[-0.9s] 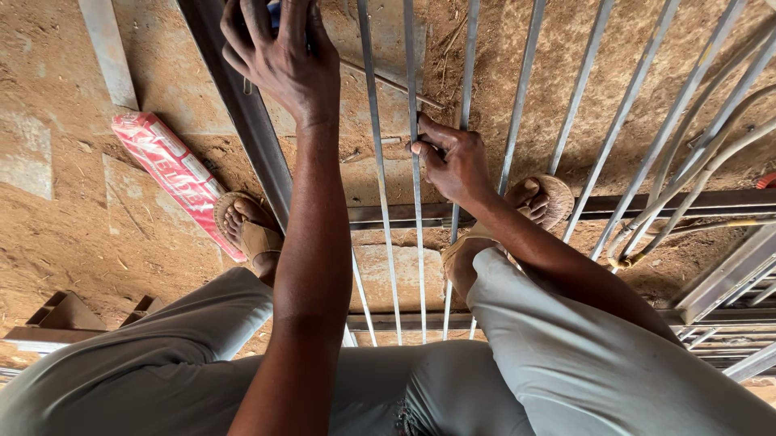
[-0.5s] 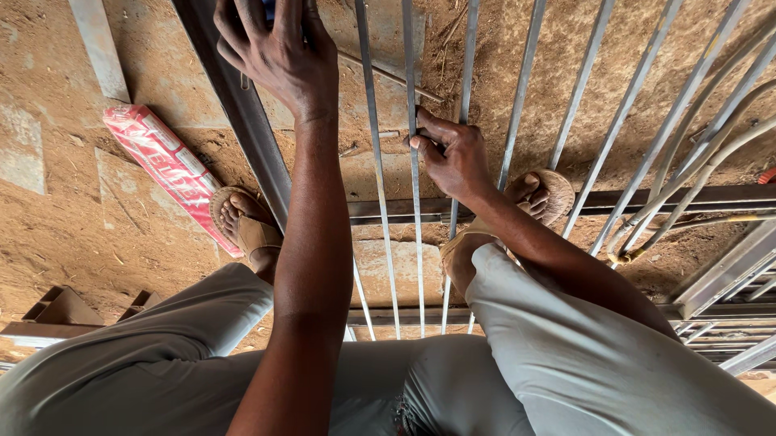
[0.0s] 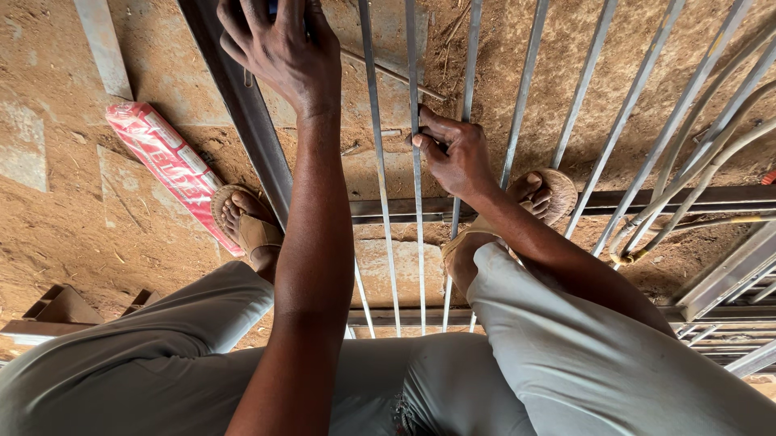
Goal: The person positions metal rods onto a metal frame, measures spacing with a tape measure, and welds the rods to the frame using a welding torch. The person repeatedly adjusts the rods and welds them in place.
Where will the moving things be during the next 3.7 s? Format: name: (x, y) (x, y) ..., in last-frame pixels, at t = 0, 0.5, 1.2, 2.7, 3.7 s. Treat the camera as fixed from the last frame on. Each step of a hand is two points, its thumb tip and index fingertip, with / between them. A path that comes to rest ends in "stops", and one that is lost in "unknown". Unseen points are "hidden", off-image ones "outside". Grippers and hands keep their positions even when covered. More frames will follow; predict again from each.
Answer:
small tape measure: (274, 7) (295, 18) hidden hidden hidden
welding torch (electrode holder with cable): hidden hidden hidden (478, 2) outside
left hand: outside (316, 0)/outside (416, 101)/(357, 86) (400, 85)/(343, 76) (394, 87)/(342, 78)
right hand: (420, 138)/(423, 108) (424, 139)/(423, 113) (417, 120)/(412, 108) (435, 92)/(476, 45) (414, 47)/(458, 34)

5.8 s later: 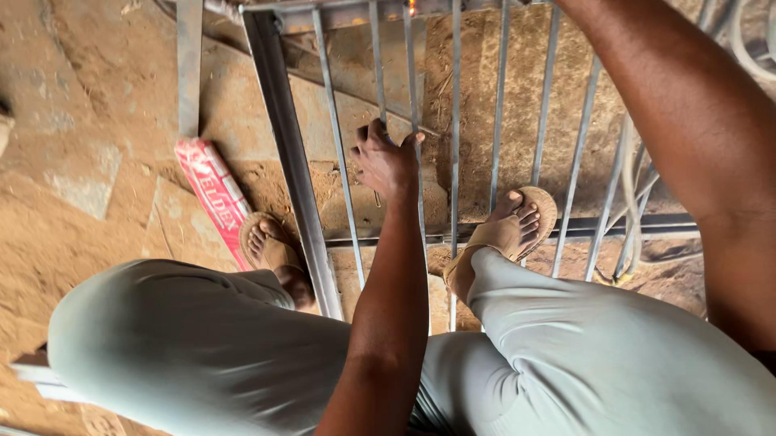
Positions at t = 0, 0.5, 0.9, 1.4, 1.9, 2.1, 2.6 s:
small tape measure: hidden (384, 142) (364, 121) (395, 81) (309, 79) (308, 76) (314, 49)
left hand: (418, 138)/(383, 125) (415, 132)/(376, 119) (347, 93)/(353, 101) (406, 69)/(398, 57) (334, 75)/(323, 70) (326, 70)/(318, 63) (326, 46)/(319, 36)

